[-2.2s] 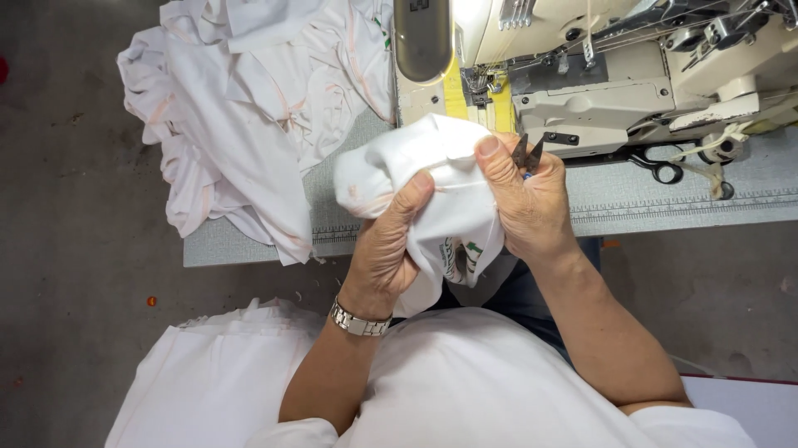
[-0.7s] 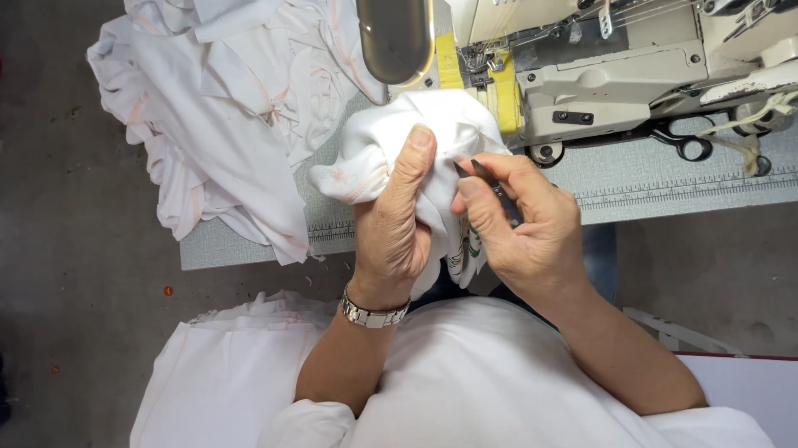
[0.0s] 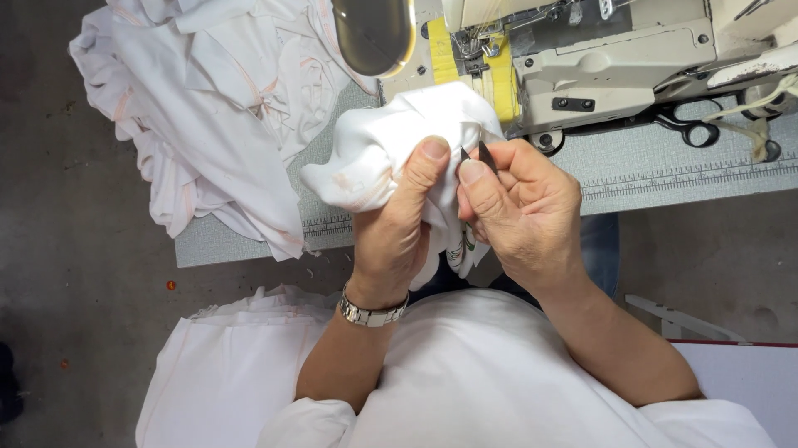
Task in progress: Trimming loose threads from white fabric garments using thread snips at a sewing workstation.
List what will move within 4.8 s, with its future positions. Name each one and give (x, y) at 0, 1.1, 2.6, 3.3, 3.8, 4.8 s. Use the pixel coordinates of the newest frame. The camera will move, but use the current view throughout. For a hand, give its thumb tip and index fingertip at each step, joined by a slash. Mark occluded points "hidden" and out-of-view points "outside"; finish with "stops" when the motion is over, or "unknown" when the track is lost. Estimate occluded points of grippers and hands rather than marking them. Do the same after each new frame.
white garment with orange seams: (411, 159) (415, 159) (417, 169) (419, 180) (418, 169) (418, 171)
black thread snips: (483, 164) (493, 192) (486, 195) stops
left hand: (441, 141)/(444, 141) (434, 150)/(433, 138) (425, 151)/(425, 127) (417, 156)/(401, 135) (433, 156)/(433, 136) (432, 150)/(426, 131)
right hand: (470, 169)/(463, 166) (464, 186)/(464, 177) (459, 191)/(456, 183) (500, 187)/(506, 203) (457, 189)/(465, 201) (459, 192)/(459, 184)

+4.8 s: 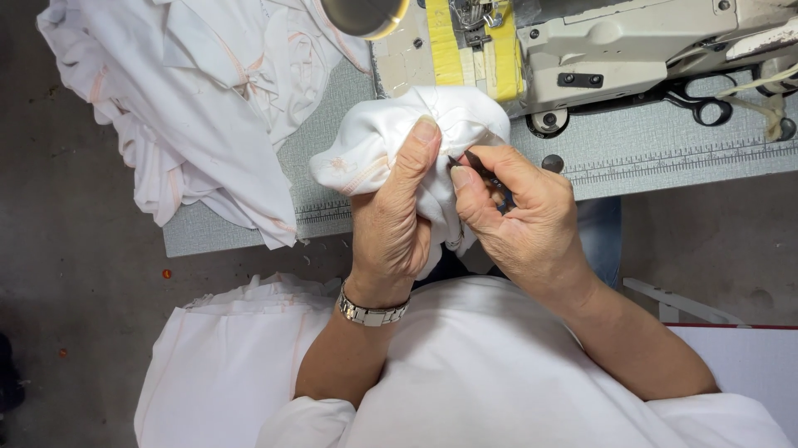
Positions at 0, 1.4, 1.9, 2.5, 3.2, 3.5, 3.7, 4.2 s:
white garment with orange seams: (415, 152) (409, 149) (414, 146) (414, 153) (406, 161) (398, 151) stops
black thread snips: (486, 179) (487, 181) (490, 175) (532, 158) (595, 131) (479, 162) (481, 161) (489, 169)
left hand: (430, 128)/(423, 108) (441, 144)/(436, 112) (415, 117)/(415, 103) (429, 128)/(427, 125) (420, 146)/(409, 113) (418, 147)/(411, 112) (423, 150)/(418, 107) (445, 156)/(442, 117)
right hand: (459, 175)/(458, 166) (458, 178)/(463, 191) (457, 171)/(460, 154) (480, 150)/(476, 153) (527, 120)/(531, 142) (449, 174)/(448, 154) (453, 169)/(448, 147) (465, 161)/(453, 150)

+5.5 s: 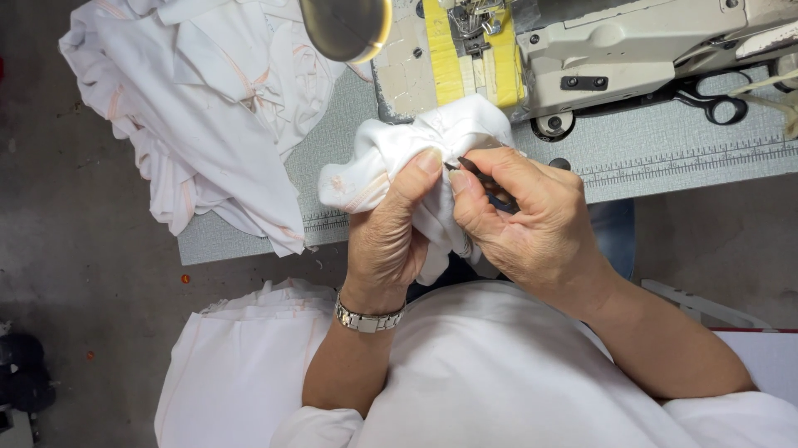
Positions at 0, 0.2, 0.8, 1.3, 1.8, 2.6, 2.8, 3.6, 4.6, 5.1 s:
white garment with orange seams: (418, 159) (411, 165) (405, 167) (399, 180) (393, 177) (403, 168) (387, 169) (377, 168) (382, 180) (390, 175)
black thread snips: (489, 184) (485, 189) (478, 191) (507, 192) (485, 191) (581, 135) (454, 191) (478, 172) (494, 193) (466, 184)
left hand: (435, 156)/(421, 129) (434, 164)/(430, 137) (433, 165)/(431, 131) (439, 177)/(436, 154) (430, 171)/(424, 133) (402, 152)/(394, 127) (392, 148)/(380, 146) (423, 169)/(410, 150) (419, 169)/(415, 142) (404, 157)/(395, 143)
right hand: (460, 178)/(462, 170) (463, 183)/(463, 182) (469, 179)/(467, 186) (469, 185)/(469, 210) (461, 191)/(471, 209) (523, 162)/(522, 184) (442, 204)/(433, 177) (448, 177)/(444, 165) (449, 175)/(457, 174) (439, 194)/(437, 167)

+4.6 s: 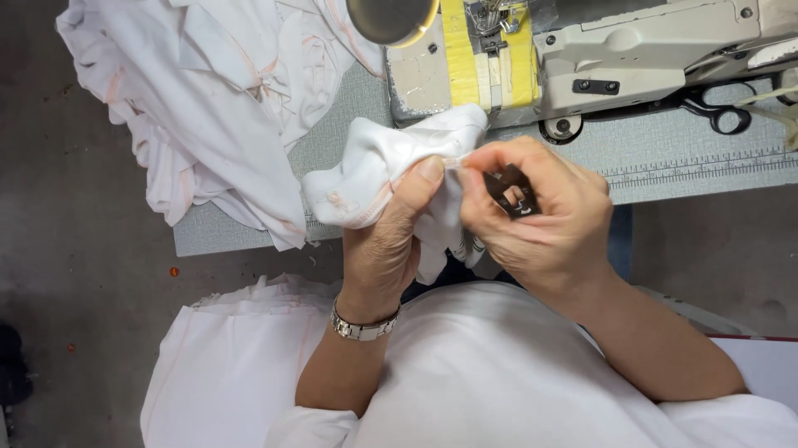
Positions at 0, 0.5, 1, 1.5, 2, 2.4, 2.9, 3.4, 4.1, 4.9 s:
white garment with orange seams: (397, 174) (405, 170) (407, 170) (407, 166) (410, 168) (412, 169) (396, 170) (410, 173) (390, 248) (380, 234)
black thread snips: (511, 192) (482, 182) (480, 179) (481, 172) (475, 153) (476, 177) (504, 187) (519, 183) (517, 215) (514, 267)
left hand: (435, 164)/(432, 138) (421, 152)/(411, 138) (427, 155)/(422, 140) (435, 157)/(436, 159) (439, 162)/(432, 151) (438, 161)/(436, 154) (438, 164)/(415, 123) (427, 165)/(421, 186) (420, 266)/(424, 228) (388, 246)/(405, 261)
right hand: (465, 172)/(474, 171) (454, 191)/(452, 164) (459, 182)/(455, 164) (462, 178)/(459, 166) (472, 163)/(465, 189) (456, 179)/(451, 181) (467, 162)/(470, 160) (472, 170)/(472, 172) (454, 263)/(395, 197) (443, 313)/(461, 145)

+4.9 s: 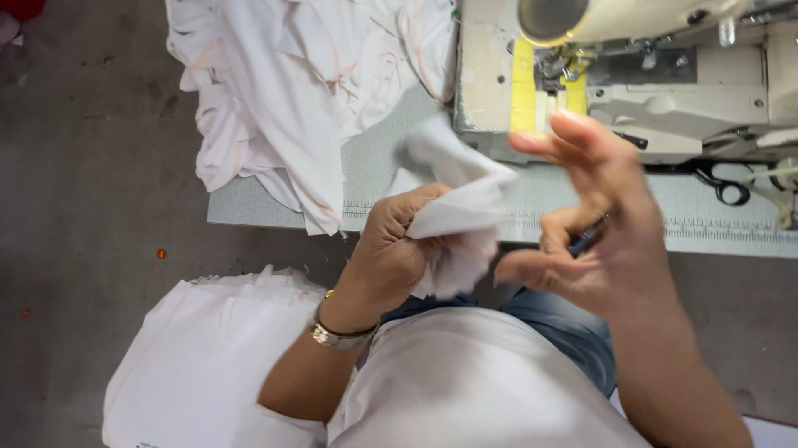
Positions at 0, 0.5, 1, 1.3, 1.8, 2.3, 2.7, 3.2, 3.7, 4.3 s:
white garment with orange seams: (455, 205) (505, 204) (504, 185) (498, 186) (496, 186) (490, 189) (482, 186) (485, 186) (488, 184) (477, 188)
black thread snips: (589, 235) (595, 164) (552, 234) (522, 237) (566, 217) (595, 204) (558, 205) (517, 205) (522, 211) (536, 206)
left hand: (461, 217)/(471, 233) (485, 182)/(506, 186) (488, 176)/(467, 213) (493, 177)/(453, 206) (489, 176)/(498, 183) (485, 178)/(490, 174) (474, 170)/(481, 156) (478, 178)/(485, 165) (482, 189)/(486, 186) (475, 198)/(469, 208)
right hand: (512, 273)/(559, 130) (537, 154)/(539, 177) (513, 196)/(511, 190) (521, 202)/(506, 187) (534, 192)/(532, 193) (558, 175)/(552, 176) (526, 207)/(523, 191) (500, 205)/(491, 191) (500, 208)/(493, 196) (494, 200)/(504, 188)

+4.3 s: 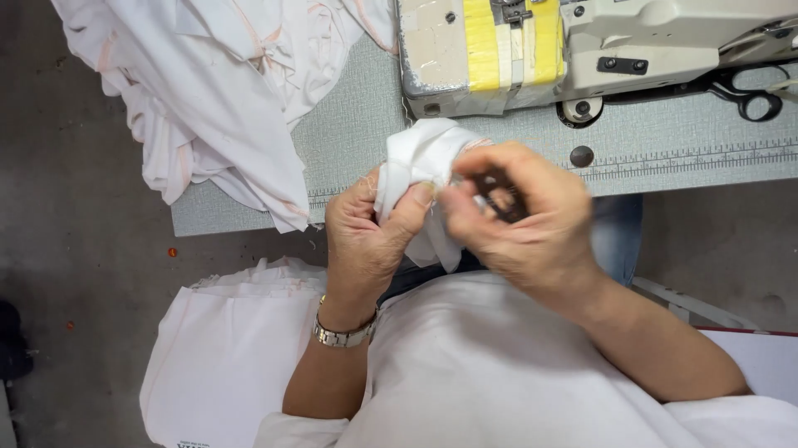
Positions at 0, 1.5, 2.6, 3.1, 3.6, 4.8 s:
white garment with orange seams: (428, 177) (446, 180) (377, 180) (379, 225) (433, 295) (523, 224)
black thread snips: (496, 193) (491, 204) (569, 123) hidden hidden hidden
left hand: (426, 189)/(422, 202) (441, 189)/(445, 196) (265, 90)/(221, 133) (473, 309)/(476, 270) (372, 303)/(373, 285) (508, 250)/(524, 225)
right hand: (446, 192)/(456, 176) (475, 199)/(474, 219) (508, 163)/(529, 169) (481, 195)/(533, 242) (511, 256)/(519, 248) (544, 192)/(552, 205)

